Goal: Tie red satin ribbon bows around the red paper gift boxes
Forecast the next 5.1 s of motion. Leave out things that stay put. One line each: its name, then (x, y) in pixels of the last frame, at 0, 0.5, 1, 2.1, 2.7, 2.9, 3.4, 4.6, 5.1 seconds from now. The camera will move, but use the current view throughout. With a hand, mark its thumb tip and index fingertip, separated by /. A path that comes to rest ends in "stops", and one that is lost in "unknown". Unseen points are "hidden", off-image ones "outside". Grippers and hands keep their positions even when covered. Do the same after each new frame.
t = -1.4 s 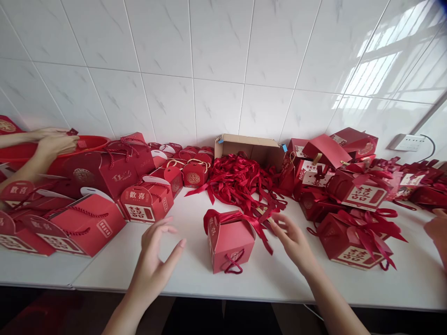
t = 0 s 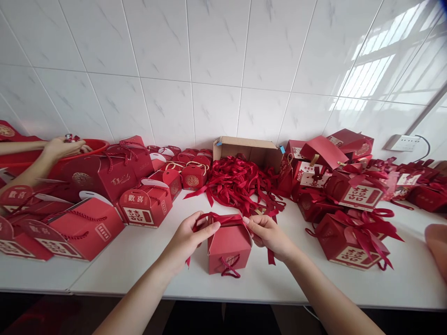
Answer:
red satin ribbon: (227, 220) (227, 222) (227, 220) (230, 223) (237, 227) (233, 221) (223, 221) (225, 222) (229, 220)
left hand: (220, 220)/(212, 228) (230, 227)/(216, 229) (197, 217)/(194, 233) (206, 222)/(201, 225) (237, 209)/(234, 209) (220, 210)/(216, 216) (211, 221)/(195, 235) (221, 223)/(220, 225) (222, 221)/(221, 224)
right hand: (244, 218)/(258, 235) (232, 225)/(251, 239) (255, 221)/(268, 237) (260, 229)/(261, 239) (233, 218)/(232, 221) (232, 217)/(234, 226) (229, 220)/(226, 226) (228, 220)/(227, 219) (228, 223)/(227, 227)

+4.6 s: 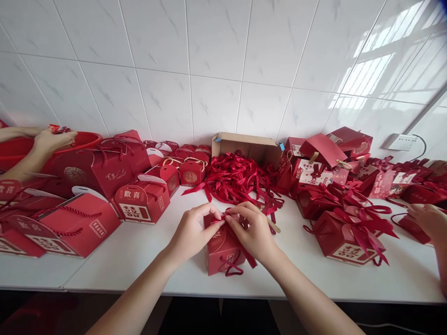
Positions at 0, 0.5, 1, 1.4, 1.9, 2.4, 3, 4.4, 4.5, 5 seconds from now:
red satin ribbon: (224, 219) (228, 217) (226, 213) (227, 220) (226, 224) (224, 225) (226, 232) (224, 233) (225, 232) (231, 230)
left hand: (219, 220)/(219, 222) (221, 218)/(220, 220) (220, 217)/(220, 205) (221, 221)/(223, 223) (221, 221)/(222, 224) (219, 223)/(223, 224) (219, 213)/(219, 217) (232, 221)/(213, 228) (232, 222)/(216, 230) (231, 230)/(224, 230)
right hand: (227, 217)/(225, 216) (227, 220)/(225, 224) (227, 214)/(224, 223) (233, 221)/(231, 231) (239, 234)/(237, 222) (237, 225)/(223, 224) (244, 240)/(214, 246) (238, 227)/(231, 226) (239, 223)/(240, 218) (240, 218)/(241, 214)

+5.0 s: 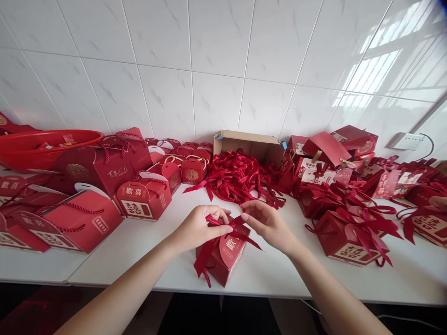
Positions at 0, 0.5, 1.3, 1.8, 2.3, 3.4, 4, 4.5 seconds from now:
red paper gift box with double-happiness print: (222, 254) (221, 255) (222, 253) (296, 210) hidden (348, 182) stops
red satin ribbon: (232, 228) (232, 229) (226, 233) (304, 195) hidden hidden hidden hidden
dark red gift box with gold emblem and script: (108, 165) (108, 165) (108, 165) (108, 165) (108, 165) (112, 158) (119, 132) (191, 186)
left hand: (233, 228)/(225, 228) (232, 227)/(217, 232) (192, 226)/(197, 222) (196, 244)/(196, 234) (196, 244)/(196, 233) (138, 153)/(111, 147) (142, 133)/(103, 120) (207, 181)/(184, 163)
right hand: (241, 216)/(242, 213) (242, 216)/(253, 227) (256, 270)/(263, 221) (291, 232)/(323, 207) unknown

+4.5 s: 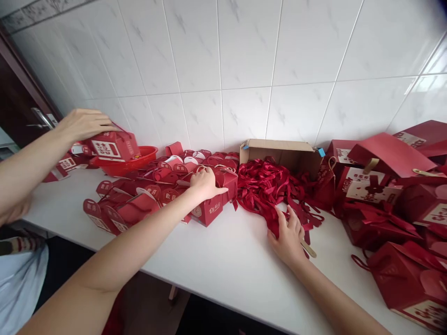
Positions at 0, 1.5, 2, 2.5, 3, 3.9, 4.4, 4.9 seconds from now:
dark red gift box with gold emblem and script: (214, 196) (238, 223) (245, 205) (243, 212) (242, 214) (241, 213) (243, 210) (250, 212)
red satin ribbon: hidden (296, 233) (361, 165) (316, 194) (283, 215) (282, 221) (273, 205) (269, 212)
left hand: (231, 190)/(211, 172) (230, 228)/(234, 218) (243, 188)/(244, 186) (247, 204)/(245, 204) (250, 206)/(247, 208) (248, 199)/(245, 204) (246, 196)/(237, 196) (243, 199)/(233, 202)
right hand: (273, 229)/(276, 209) (297, 229)/(296, 233) (382, 142)/(350, 140) unknown

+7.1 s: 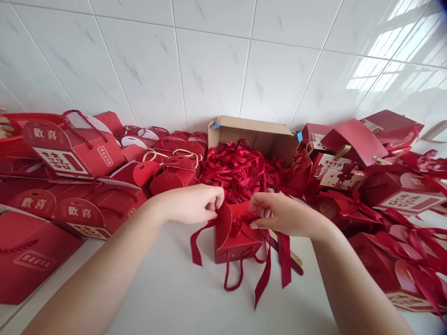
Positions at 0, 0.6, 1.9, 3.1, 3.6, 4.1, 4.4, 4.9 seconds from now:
dark red gift box with gold emblem and script: (237, 234) (237, 233) (241, 233) (237, 237) (230, 243) stops
red satin ribbon: (237, 221) (246, 219) (264, 207) (260, 209) (253, 211) (249, 159) (228, 178) (234, 175)
right hand: (257, 224)/(257, 217) (277, 236)/(274, 237) (297, 160)/(285, 161) (307, 162)/(305, 160) (293, 154)/(289, 154) (247, 177)/(239, 161) (257, 177)/(237, 177) (288, 171)/(273, 169)

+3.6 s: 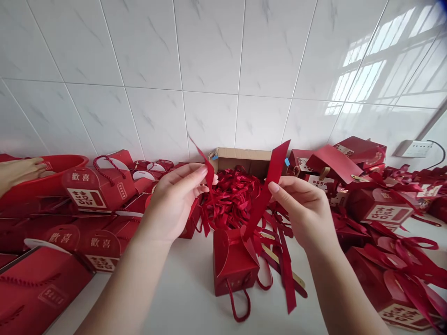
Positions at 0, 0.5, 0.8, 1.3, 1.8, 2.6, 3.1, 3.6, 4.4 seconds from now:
dark red gift box with gold emblem and script: (235, 261) (234, 262) (234, 262) (234, 262) (234, 262) (239, 273) (241, 279) (241, 279) (232, 281)
red satin ribbon: (248, 228) (243, 191) (230, 204) (234, 202) (235, 246) (238, 255) (250, 242) (237, 246) (235, 236)
left hand: (208, 168)/(210, 174) (241, 191)/(239, 199) (229, 192)/(232, 187) (203, 204)/(211, 192) (196, 250)/(199, 246) (222, 249)/(201, 263) (239, 243)/(233, 241) (231, 236)/(225, 236) (246, 227)/(244, 229)
right hand: (271, 186)/(270, 185) (242, 204)/(236, 193) (250, 202)/(236, 204) (274, 195)/(264, 194) (276, 240)/(275, 219) (255, 254)/(269, 263) (264, 248)/(260, 251) (243, 248)/(245, 251) (230, 257)/(237, 270)

